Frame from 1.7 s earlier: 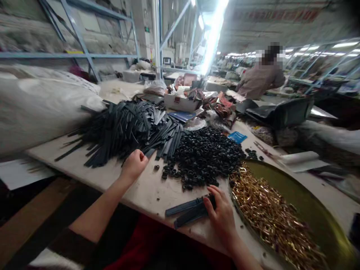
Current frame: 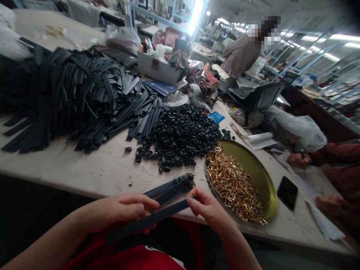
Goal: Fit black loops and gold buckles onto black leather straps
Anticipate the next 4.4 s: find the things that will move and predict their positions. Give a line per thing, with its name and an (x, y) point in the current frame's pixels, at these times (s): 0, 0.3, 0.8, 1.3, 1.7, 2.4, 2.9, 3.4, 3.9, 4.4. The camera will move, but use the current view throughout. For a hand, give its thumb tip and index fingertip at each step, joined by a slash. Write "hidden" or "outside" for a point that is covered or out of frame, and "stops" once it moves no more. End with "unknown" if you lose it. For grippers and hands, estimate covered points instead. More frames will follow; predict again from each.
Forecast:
black leather strap: (149, 221) (149, 214) (148, 220) (170, 197) (174, 206) (184, 200) (176, 205) (179, 198) (168, 198) (173, 202)
small black loop: hidden (192, 162) (193, 163) (189, 189) (188, 199) (184, 200) hidden hidden hidden hidden
gold buckle: hidden hidden hidden hidden hidden hidden (225, 168) (197, 189) (186, 191) (181, 196)
left hand: (147, 209)/(158, 212) (169, 193)/(172, 196) (165, 202)/(169, 200) (171, 204)/(174, 208) (171, 218)/(170, 225) (187, 203)/(182, 203) (181, 206)/(177, 209) (182, 204)/(182, 204) (176, 199)/(176, 204) (182, 204)/(182, 206)
right hand: (184, 200)/(189, 206) (191, 162)/(190, 164) (193, 162)/(194, 161) (191, 188)/(193, 189) (188, 203)/(187, 197) (182, 208)/(183, 194) (227, 168)/(226, 168) (197, 191)/(196, 189) (189, 195)/(191, 190) (186, 197)/(186, 198)

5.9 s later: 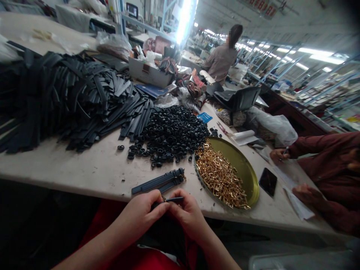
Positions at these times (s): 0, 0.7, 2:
black leather strap: (168, 200) (160, 184) (156, 200)
small black loop: hidden (188, 155) (169, 197)
left hand: (169, 204)/(160, 212) (166, 185)/(165, 190) (163, 201)/(159, 211)
right hand: (166, 204)/(169, 205) (192, 158)/(189, 159) (171, 196)/(171, 194)

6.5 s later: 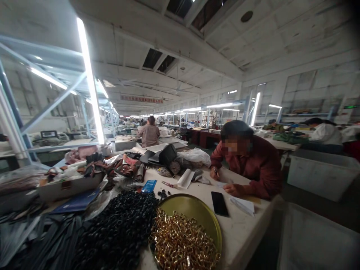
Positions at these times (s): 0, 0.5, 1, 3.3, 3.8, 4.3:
pile of small black loops: (121, 229) (121, 229) (121, 229) (121, 229) (121, 245) (124, 236)

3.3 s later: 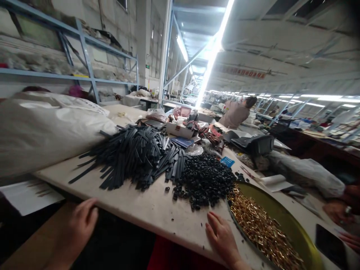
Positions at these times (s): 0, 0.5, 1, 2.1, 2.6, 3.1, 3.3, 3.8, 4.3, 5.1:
black leather strap: hidden hidden hidden hidden hidden hidden hidden (177, 178) (202, 222) (187, 235)
pile of black leather straps: (135, 154) (135, 154) (135, 154) (137, 153) (138, 150) (138, 152) (138, 152) (146, 152) stops
right hand: (209, 224)/(208, 215) (202, 216)/(202, 202) (209, 208)/(211, 194) (206, 205)/(207, 194) (207, 204)/(207, 194) (209, 206)/(207, 195) (210, 206)/(207, 195) (212, 206)/(213, 193) (219, 204)/(217, 203) (207, 206)/(206, 209)

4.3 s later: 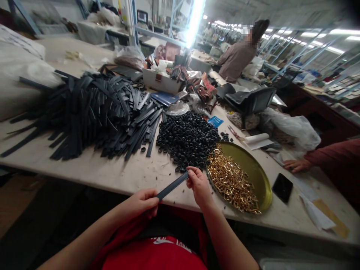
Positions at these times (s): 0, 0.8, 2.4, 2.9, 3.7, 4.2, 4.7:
black leather strap: (168, 191) (150, 204) (183, 186) (179, 187) (178, 175) (180, 178) (176, 182)
small black loop: hidden (176, 170) (184, 186) hidden hidden hidden hidden
gold buckle: hidden hidden hidden (210, 173) (188, 178) (188, 177) (183, 190)
left hand: (161, 199)/(158, 204) (164, 185)/(164, 188) unknown
right hand: (190, 170)/(189, 169) (179, 171)/(179, 173) (180, 191)/(181, 178) (212, 174)/(212, 176) (191, 180)/(191, 184) (189, 177)/(190, 179) (187, 190)/(186, 190)

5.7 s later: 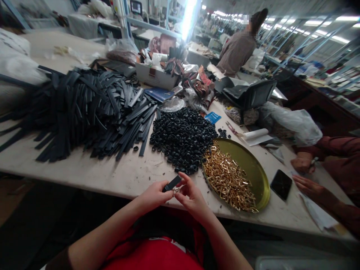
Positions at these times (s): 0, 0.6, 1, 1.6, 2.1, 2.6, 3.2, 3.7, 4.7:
black leather strap: (170, 185) (170, 194) (173, 193) (175, 191) (174, 189) (172, 185) (168, 190) (167, 192) (167, 206)
gold buckle: (176, 191) (171, 194) (168, 197) (172, 192) (172, 190) (170, 187) (171, 188) (171, 186) hidden
small black loop: hidden hidden hidden hidden (186, 174) (187, 175) (177, 186) (176, 192) (171, 206)
left hand: (176, 191)/(176, 192) (172, 197)/(173, 203) (171, 197)/(169, 205) (176, 194)/(168, 203) (175, 190)/(176, 192) (174, 185)/(169, 190) (173, 191)/(175, 187) (172, 191)/(171, 184) (171, 213)/(173, 207)
right hand: (177, 193)/(179, 174) (176, 191)/(175, 187) (175, 193)/(173, 196) (174, 191)/(176, 194) (188, 174)/(189, 175) (189, 174)/(189, 176) (179, 185)/(177, 183) (179, 188)/(175, 187) (175, 202)/(175, 200)

